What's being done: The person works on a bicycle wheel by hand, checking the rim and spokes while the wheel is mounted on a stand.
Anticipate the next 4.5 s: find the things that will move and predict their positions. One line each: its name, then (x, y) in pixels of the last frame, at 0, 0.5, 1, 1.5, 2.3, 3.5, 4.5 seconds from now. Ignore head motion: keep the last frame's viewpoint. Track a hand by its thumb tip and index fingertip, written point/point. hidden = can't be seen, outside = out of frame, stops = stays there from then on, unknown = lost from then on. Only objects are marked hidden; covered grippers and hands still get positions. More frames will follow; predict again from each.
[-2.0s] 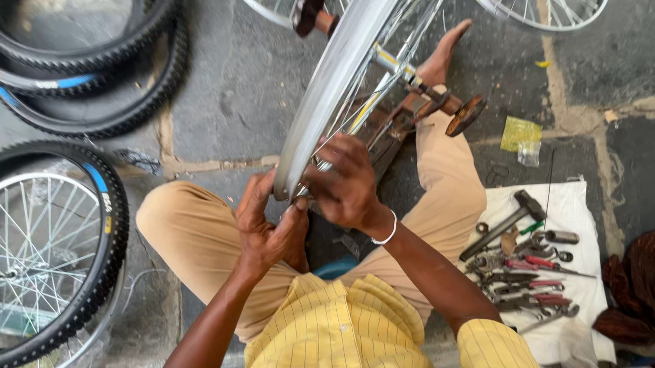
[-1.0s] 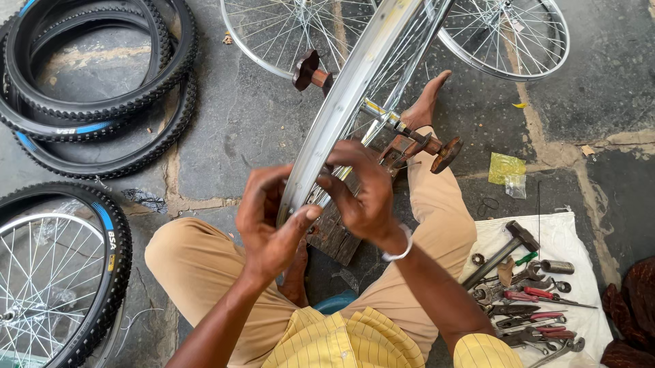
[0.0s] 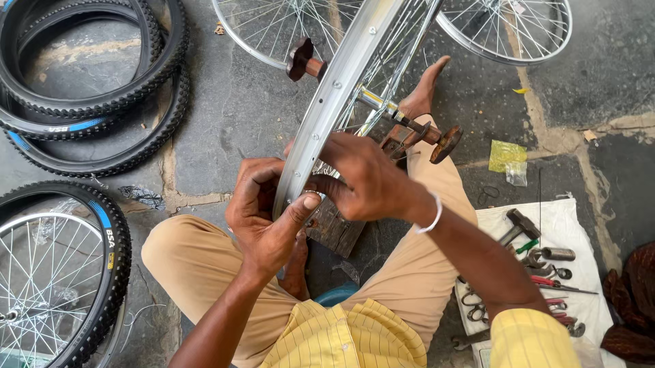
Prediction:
silver spoked bicycle wheel: (346, 90) (346, 94) (347, 95) (351, 93) (351, 101) (316, 153) (316, 150)
small round metal spoke key: (323, 172) (319, 187) (322, 186) (329, 166) (341, 135) (346, 186) (346, 187)
left hand: (315, 196)/(294, 171) (321, 194)/(298, 165) (319, 200)/(299, 171) (318, 201)/(302, 173) (336, 156)/(303, 96) (289, 231)/(293, 229) (313, 222)/(304, 210)
right hand: (320, 179)/(291, 152) (316, 183)/(314, 146) (320, 182)/(318, 152) (333, 169)/(298, 161) (337, 134)/(335, 123) (344, 192)/(345, 186) (345, 194)/(346, 187)

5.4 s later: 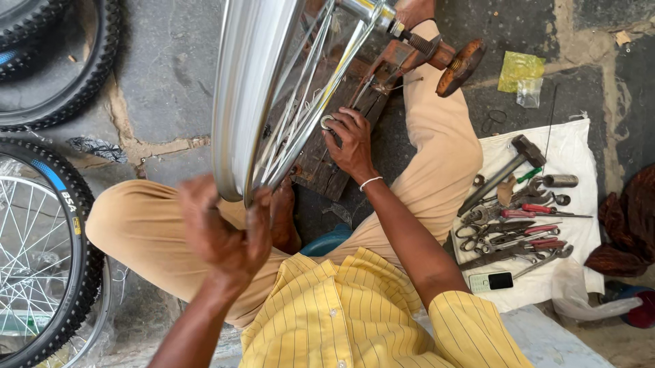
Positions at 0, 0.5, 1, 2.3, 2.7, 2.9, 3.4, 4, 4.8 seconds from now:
silver spoked bicycle wheel: (278, 82) (273, 81) (283, 72) outside outside (302, 29) (326, 47) (350, 62) (319, 66)
small round metal spoke key: (327, 122) (325, 120) (307, 151) hidden (332, 22) (395, 101) (358, 161) (351, 165) (287, 193)
left hand: (262, 185)/(240, 173) (288, 175)/(279, 162) (251, 222)/(213, 191) (284, 189)/(235, 124) (297, 104)/outside (198, 166)/(234, 160) (282, 118)/(280, 120) (300, 119)/(292, 120) (293, 117)/(292, 120)
right hand: (326, 130)/(327, 122) (325, 130)/(326, 121) (308, 166)/(308, 153) (281, 169)/(289, 124) (325, 75)/(333, 32) (395, 117)/(398, 115) (355, 162)/(358, 163) (348, 167)/(354, 167) (275, 206)/(290, 187)

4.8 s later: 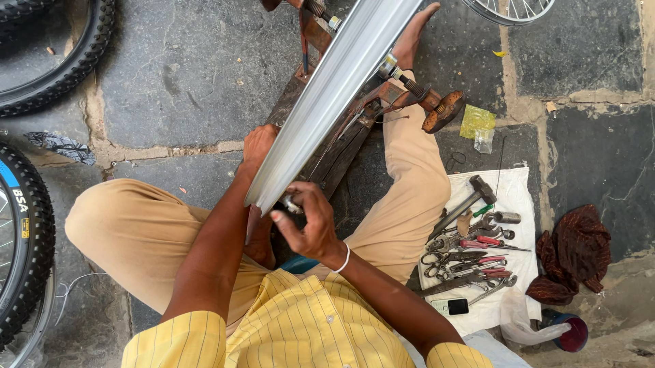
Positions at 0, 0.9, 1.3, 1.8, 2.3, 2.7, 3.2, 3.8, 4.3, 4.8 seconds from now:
silver spoked bicycle wheel: (333, 92) (331, 92) (330, 91) (332, 91) (327, 102) (314, 99) (317, 98) (405, 67) (490, 96) (535, 112)
small round metal spoke key: (291, 203) (280, 212) (282, 212) (279, 218) (279, 236) (284, 202) (280, 219) hidden hidden hidden
left hand: (283, 134)/(280, 137) (283, 136)/(284, 138) (284, 136)/(281, 141) (279, 133)/(277, 140) (281, 136)/(275, 135) (282, 133)/(279, 128) (276, 131)/(279, 126) (233, 101)/(259, 93) (315, 168)/(301, 169) (348, 133)/(339, 133)
right hand: (279, 215)/(292, 199) (266, 212)/(283, 212) (270, 209)/(285, 209) (262, 209)/(277, 214) (263, 227)/(288, 239) (278, 201)/(291, 203) (270, 217)/(288, 223) (307, 191)/(311, 160) (330, 182)/(319, 156) (342, 128)/(377, 113)

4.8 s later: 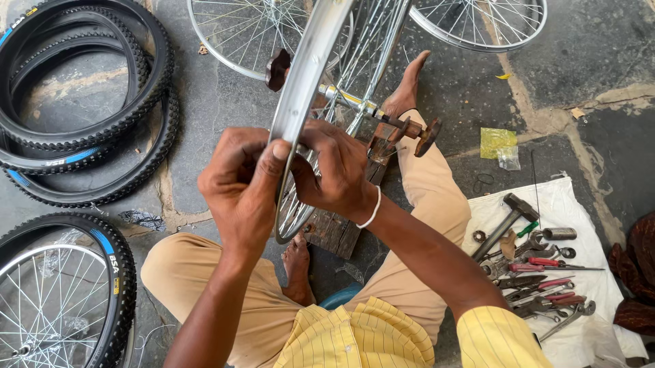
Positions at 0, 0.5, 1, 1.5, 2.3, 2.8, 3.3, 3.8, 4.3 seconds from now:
silver spoked bicycle wheel: (322, 97) (292, 98) (308, 122) (328, 132) (328, 132) (328, 132) (313, 136) (316, 146) (311, 145)
small round metal spoke key: hidden (375, 135) (356, 217) (352, 222) (333, 222) (333, 209) (333, 197) (333, 185) (331, 182)
left hand: (281, 146)/(280, 148) (230, 197)/(250, 191) (280, 162)/(291, 158) (308, 181)/(300, 184) (305, 180)/(299, 183) (301, 181)/(298, 181) (245, 169)/(252, 165) (296, 233)/(285, 221) (296, 228)/(289, 234)
right hand: (285, 146)/(299, 129) (380, 152)/(384, 143) (354, 217)/(356, 221) (350, 220)/(352, 225) (329, 225)/(334, 228) (330, 193)/(332, 186) stops

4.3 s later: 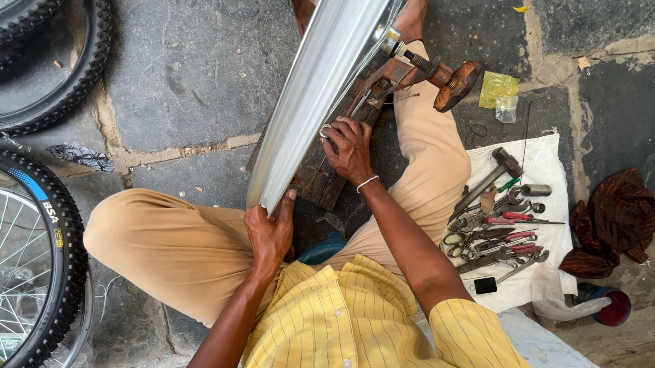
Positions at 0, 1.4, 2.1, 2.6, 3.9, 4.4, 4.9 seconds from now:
silver spoked bicycle wheel: (312, 92) (302, 91) (325, 74) (401, 56) (407, 117) (308, 95) (295, 98)
small round metal spoke key: (325, 132) (325, 129) (289, 189) (324, 176) (376, 46) (326, 138) (325, 126)
left hand: (291, 193)/(281, 198) (288, 192)/(281, 194) (289, 207)/(248, 171) (324, 200)/(290, 149) (369, 136)/(289, 6) (201, 171)/(215, 165) (264, 189)/(262, 180)
right hand: (325, 140)/(326, 132) (323, 139)/(324, 131) (289, 187)/(287, 169) (322, 176)/(280, 151) (377, 77)/(384, 40) (326, 148)/(326, 140) (324, 136)/(326, 128)

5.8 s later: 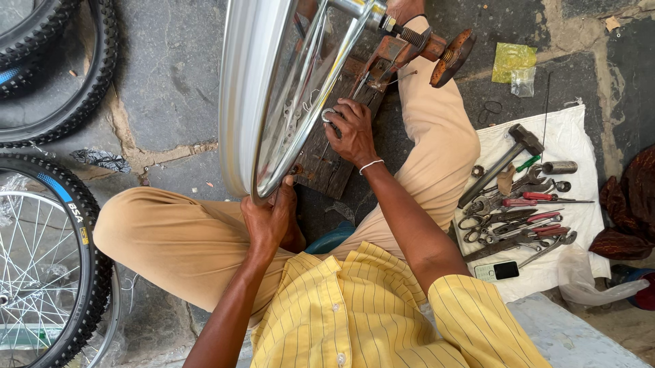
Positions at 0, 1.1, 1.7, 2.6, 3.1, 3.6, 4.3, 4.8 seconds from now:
silver spoked bicycle wheel: (281, 82) (285, 83) (279, 77) (317, 16) outside (295, 62) (245, 93) (222, 91)
small round metal spoke key: (329, 116) (330, 116) (328, 117) (293, 136) (293, 145) (349, 115) (319, 125) (321, 123)
left hand: (290, 179)/(282, 174) (274, 160)/(242, 139) (280, 186)/(266, 170) (281, 175)/(243, 135) (289, 165)/(246, 104) (209, 185)/(228, 159) (258, 177)/(265, 174) (265, 177)/(268, 176)
right hand: (328, 125)/(328, 117) (329, 126)/(329, 118) (327, 126)/(328, 118) (280, 144)/(263, 115) (276, 154)/(282, 108) (347, 126)/(351, 113) (319, 134)/(320, 127) (320, 133)/(321, 126)

